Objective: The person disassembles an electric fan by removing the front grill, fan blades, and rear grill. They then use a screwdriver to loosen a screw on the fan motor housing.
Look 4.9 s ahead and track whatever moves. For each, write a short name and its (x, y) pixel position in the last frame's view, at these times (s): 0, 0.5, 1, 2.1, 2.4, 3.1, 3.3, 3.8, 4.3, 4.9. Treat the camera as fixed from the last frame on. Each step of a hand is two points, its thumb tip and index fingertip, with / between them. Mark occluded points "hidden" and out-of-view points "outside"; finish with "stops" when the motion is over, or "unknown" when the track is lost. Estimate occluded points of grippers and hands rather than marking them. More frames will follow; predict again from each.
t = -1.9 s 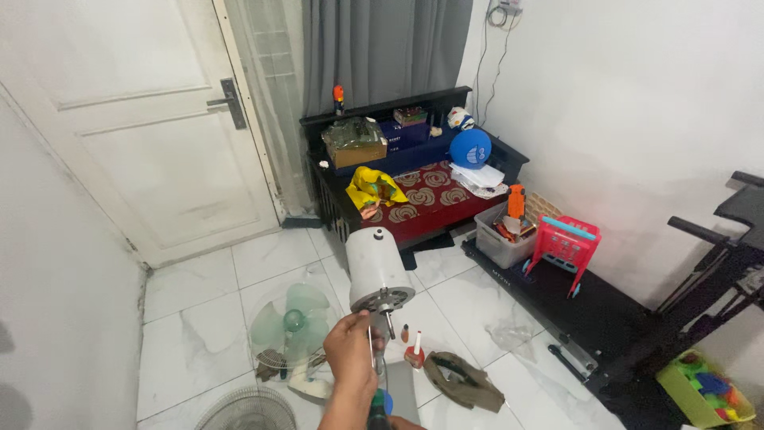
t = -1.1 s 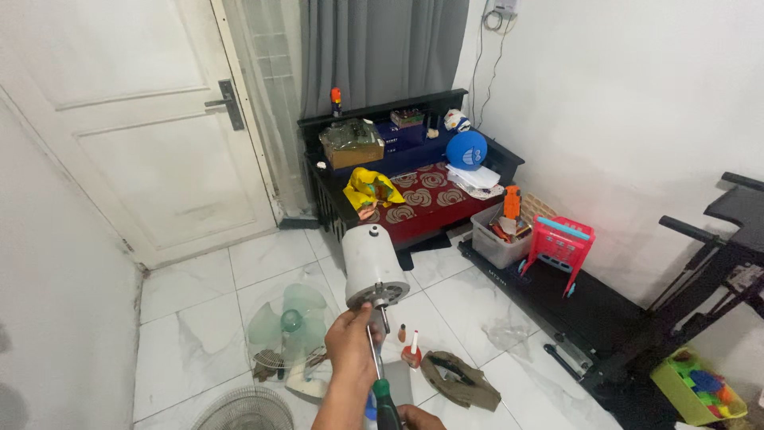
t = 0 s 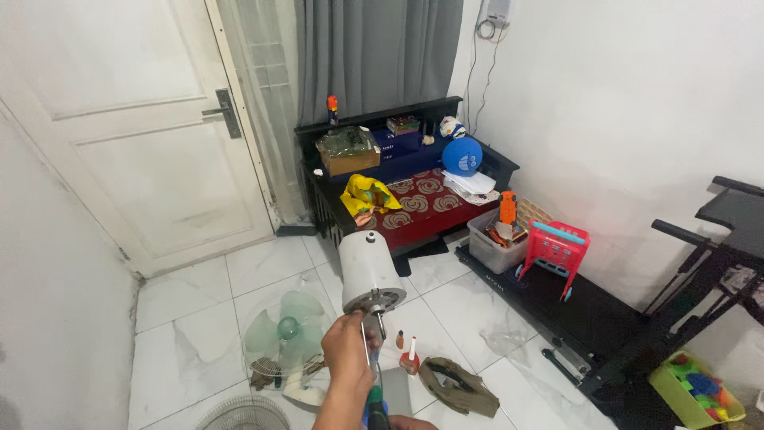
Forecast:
green-handled screwdriver: (374, 389) (382, 388) (381, 400) (388, 405) (387, 402) (388, 380) (394, 374) (413, 360) (396, 321) (389, 321)
right hand: (392, 425)/(385, 412) (395, 423)/(387, 411) (398, 418)/(390, 411) (397, 421)/(391, 415) (399, 422)/(394, 416) outside/(397, 407) outside/(398, 395) (410, 397)/(409, 378) (383, 351)/(397, 339) (379, 350)/(391, 338)

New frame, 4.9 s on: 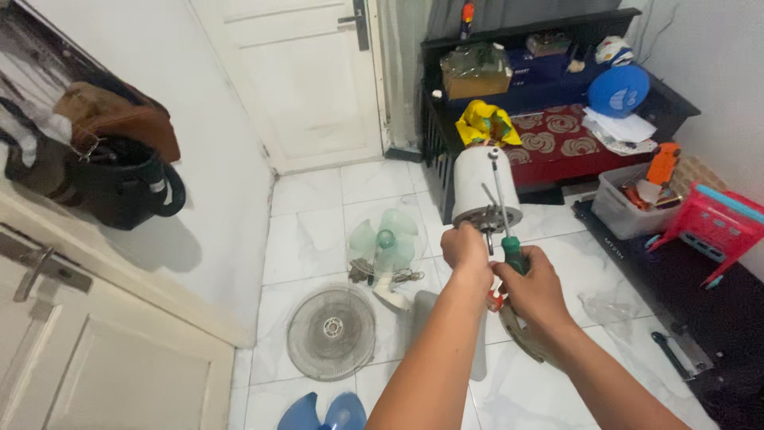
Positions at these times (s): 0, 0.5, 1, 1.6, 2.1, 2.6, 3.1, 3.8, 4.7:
left hand: (467, 227)/(470, 229) (466, 224)/(471, 225) (465, 225)/(475, 229) (465, 226)/(475, 230) (461, 224)/(471, 232) (458, 225)/(466, 230) (458, 226)/(461, 230) (453, 224)/(458, 229) (451, 226)/(462, 231)
right hand: (494, 264)/(507, 259) (494, 265)/(499, 262) (496, 266)/(501, 264) (501, 272)/(505, 272) (501, 277)/(507, 278) (498, 281)/(505, 276) (498, 278)/(505, 277) (507, 270)/(507, 272) (505, 277)/(506, 275)

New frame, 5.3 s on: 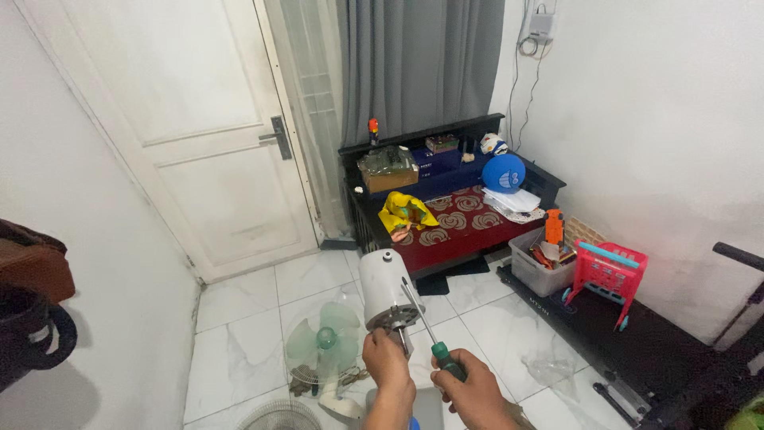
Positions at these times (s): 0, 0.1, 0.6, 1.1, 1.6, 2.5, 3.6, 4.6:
green-handled screwdriver: (438, 348) (438, 347) (439, 351) (438, 354) (442, 387) (438, 395) (433, 400) (432, 398)
left hand: (379, 330)/(390, 331) (380, 331)/(387, 336) (380, 334)/(389, 343) (376, 354)/(389, 359) (403, 349)/(415, 349) (401, 341)/(404, 343) (394, 331)/(402, 332) (398, 328)/(400, 335)
right hand: (435, 374)/(436, 367) (436, 374)/(437, 367) (434, 376)/(436, 367) (432, 378)/(435, 373) (439, 414)/(442, 399) (437, 413)/(434, 423) (431, 420)/outside (441, 413)/(421, 418)

